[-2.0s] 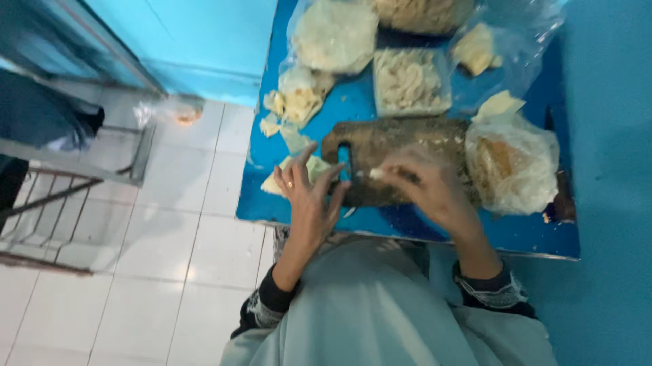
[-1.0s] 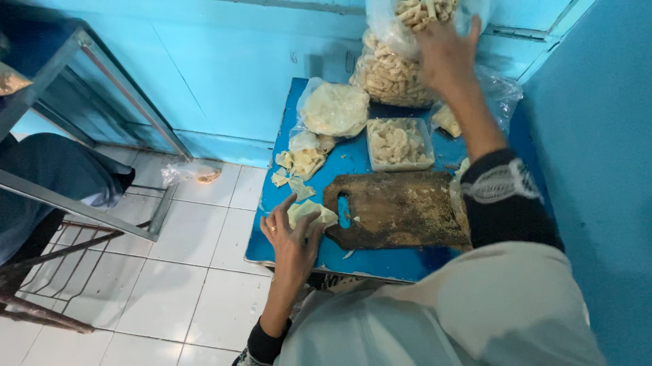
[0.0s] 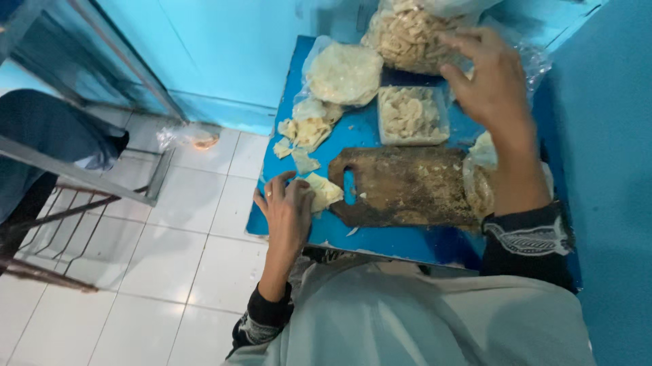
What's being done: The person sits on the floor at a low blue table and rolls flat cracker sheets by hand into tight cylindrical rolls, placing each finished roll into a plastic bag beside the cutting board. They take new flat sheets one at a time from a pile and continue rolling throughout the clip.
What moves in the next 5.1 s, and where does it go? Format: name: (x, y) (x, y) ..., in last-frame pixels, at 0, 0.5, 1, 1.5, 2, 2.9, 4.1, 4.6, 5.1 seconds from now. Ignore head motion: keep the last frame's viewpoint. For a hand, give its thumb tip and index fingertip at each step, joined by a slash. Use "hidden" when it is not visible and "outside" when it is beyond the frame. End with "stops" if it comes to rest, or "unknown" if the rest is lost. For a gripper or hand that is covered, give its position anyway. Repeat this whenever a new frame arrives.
pale cracker sheet: hidden hidden hidden hidden hidden hidden hidden (314, 189) (373, 179)
stack of flat cracker sheets: (321, 192) (321, 192) (321, 192) (321, 192) (321, 192) (321, 192) hidden (306, 199) (301, 196)
left hand: (311, 197)/(304, 185) (320, 193)/(302, 172) (322, 194)/(307, 173) (323, 193)/(307, 174) (323, 192)/(307, 174) (323, 191)/(309, 173) (308, 190)/(301, 172) (295, 198)/(297, 189) (354, 196)/(344, 170)

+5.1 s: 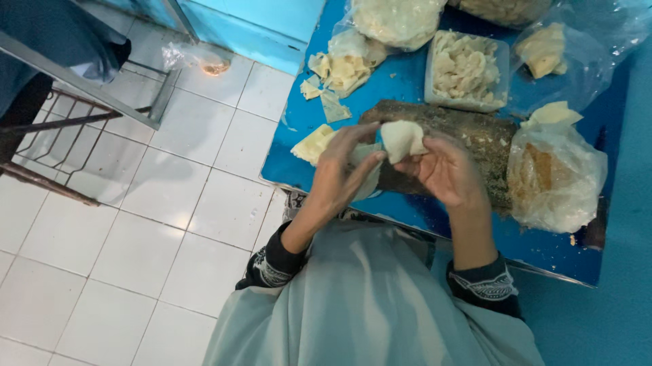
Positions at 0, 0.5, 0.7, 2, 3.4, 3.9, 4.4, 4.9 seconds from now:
pale cracker sheet: (401, 139) (415, 140) (410, 157) (404, 159) (410, 159) (416, 160) (414, 158) (411, 155)
left hand: (380, 156)/(375, 124) (388, 149)/(405, 120) (390, 181)/(405, 157) (406, 202)/(397, 171) (392, 165)/(389, 163) (398, 166)/(405, 154) (401, 172)/(408, 163) (395, 174)/(397, 168)
right hand: (431, 136)/(409, 130) (430, 155)/(425, 145) (432, 172)/(416, 158) (445, 172)/(421, 153) (424, 167)/(422, 157) (428, 167)/(436, 163) (429, 167)/(431, 160) (417, 180)/(420, 162)

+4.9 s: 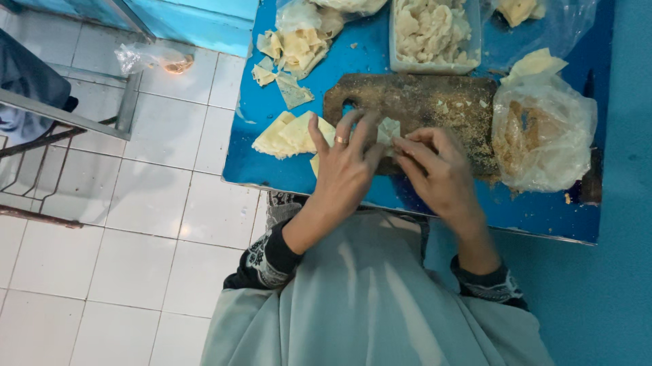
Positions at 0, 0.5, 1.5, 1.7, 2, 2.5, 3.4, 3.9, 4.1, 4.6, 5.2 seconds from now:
pale cracker sheet: (388, 132) (386, 129) (392, 134) (393, 129) (390, 124) (397, 130) (396, 161) (403, 178) (399, 175) (399, 150) (397, 153)
left hand: (374, 156)/(376, 149) (379, 136)/(372, 124) (374, 143)/(381, 128) (377, 124)/(376, 109) (358, 110)/(361, 94) (367, 136)/(368, 121) (393, 170)/(395, 156) (392, 187)/(399, 176) (389, 184)/(396, 173) (397, 169)/(396, 142) (387, 169)/(388, 158)
right hand: (398, 159)/(398, 139) (394, 140)/(406, 130) (403, 144)/(408, 136) (402, 119)/(408, 115) (402, 125)/(402, 112) (409, 138)/(404, 121) (417, 159)/(424, 146) (406, 177)/(429, 157) (405, 167)/(421, 152) (416, 149)/(427, 139) (417, 151)/(426, 134)

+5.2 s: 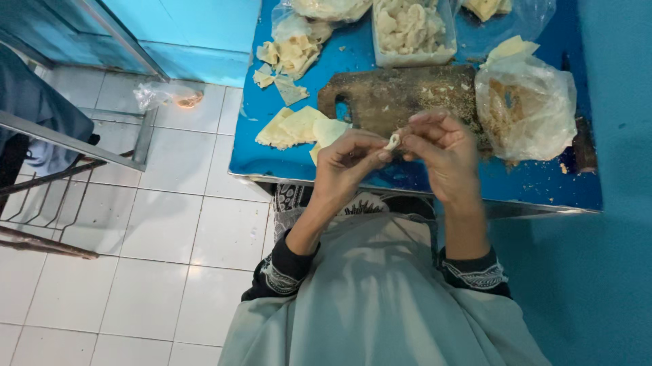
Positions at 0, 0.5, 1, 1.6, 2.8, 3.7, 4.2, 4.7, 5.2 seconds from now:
pale cracker sheet: (392, 141) (389, 159) (385, 149) (379, 143) (391, 111) (431, 31) hidden hidden hidden
wooden-handled knife: (581, 127) (581, 127) (581, 127) (581, 127) (581, 127) (581, 127) (581, 127) (581, 127) (565, 133)
left hand: (384, 156)/(384, 146) (386, 164)/(385, 153) (380, 158)/(378, 148) (378, 148)/(376, 140) (373, 119)/(378, 101) (361, 127)/(356, 98) (372, 176)/(371, 134) (360, 165)/(356, 130) (318, 178)/(313, 133)
right hand: (411, 137)/(417, 121) (405, 154)/(408, 134) (389, 151)/(399, 139) (385, 141)/(397, 129) (400, 113)/(408, 74) (455, 21)/(457, 4) outside (511, 132)/(516, 117) (545, 178)/(579, 155)

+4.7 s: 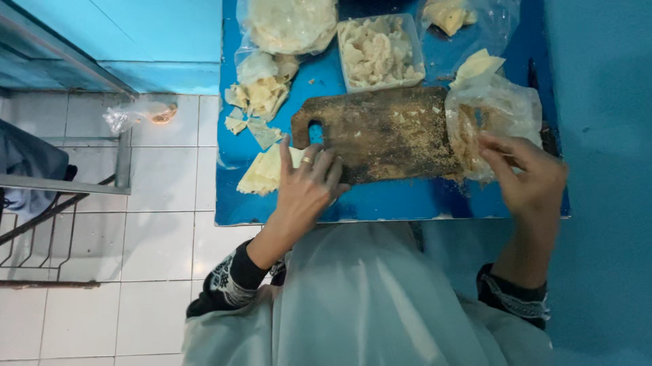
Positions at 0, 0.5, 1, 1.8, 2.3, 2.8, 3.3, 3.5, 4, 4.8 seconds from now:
wooden-handled knife: (545, 130) (539, 134) (589, 123) (398, 185) (410, 208) (419, 209) (488, 181) (567, 126) (536, 115) (547, 130)
stack of flat cracker sheets: (267, 171) (288, 169) (295, 171) (297, 177) (296, 178) (296, 179) (290, 173) (287, 172) (280, 170) (308, 170)
left hand: (345, 188)/(337, 156) (306, 210)/(296, 168) (301, 179)/(291, 153) (292, 179)/(289, 151) (296, 184)/(300, 148) (304, 186)/(301, 151) (322, 188)/(296, 151) (318, 186)/(294, 149) (290, 176)/(288, 159) (301, 160)/(297, 148)
right hand: (486, 148)/(490, 134) (524, 178)/(554, 155) (578, 179)/(589, 152) (431, 214)/(435, 193) (432, 225)/(437, 207) (445, 228)/(447, 207) (503, 203)/(512, 187) (564, 165)/(576, 151) (542, 134)/(566, 102) (409, 160)/(410, 132)

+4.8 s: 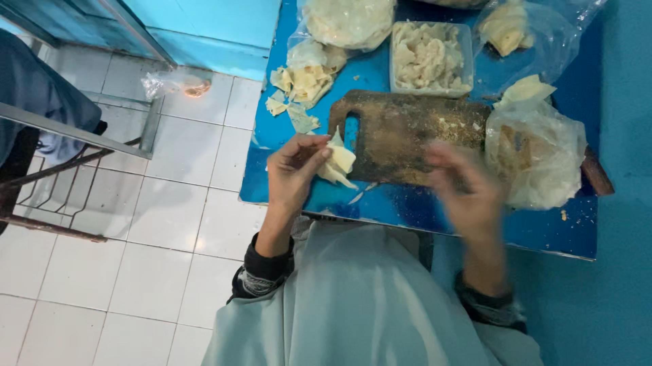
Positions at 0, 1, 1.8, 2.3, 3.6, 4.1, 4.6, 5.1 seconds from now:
stack of flat cracker sheets: (334, 163) (293, 157) (318, 162) (325, 162) (302, 161) stops
pale cracker sheet: hidden (406, 176) (386, 160) (386, 143) stops
pale cracker sheet: hidden hidden hidden (330, 174) (407, 177) (384, 182) (389, 146) (383, 149)
left hand: (329, 153)/(327, 140) (365, 163)/(368, 131) (327, 151)/(317, 131) (320, 166)/(313, 159) (383, 180)/(393, 169) (379, 181)/(387, 155) (376, 158)/(382, 141) (374, 167)/(380, 154)
right hand: (437, 171)/(444, 144) (429, 170)/(413, 143) (395, 161)/(390, 120) (339, 185)/(343, 154) (412, 183)/(432, 169) (401, 183)/(410, 152) (400, 154)/(403, 126) (446, 96)/(443, 77)

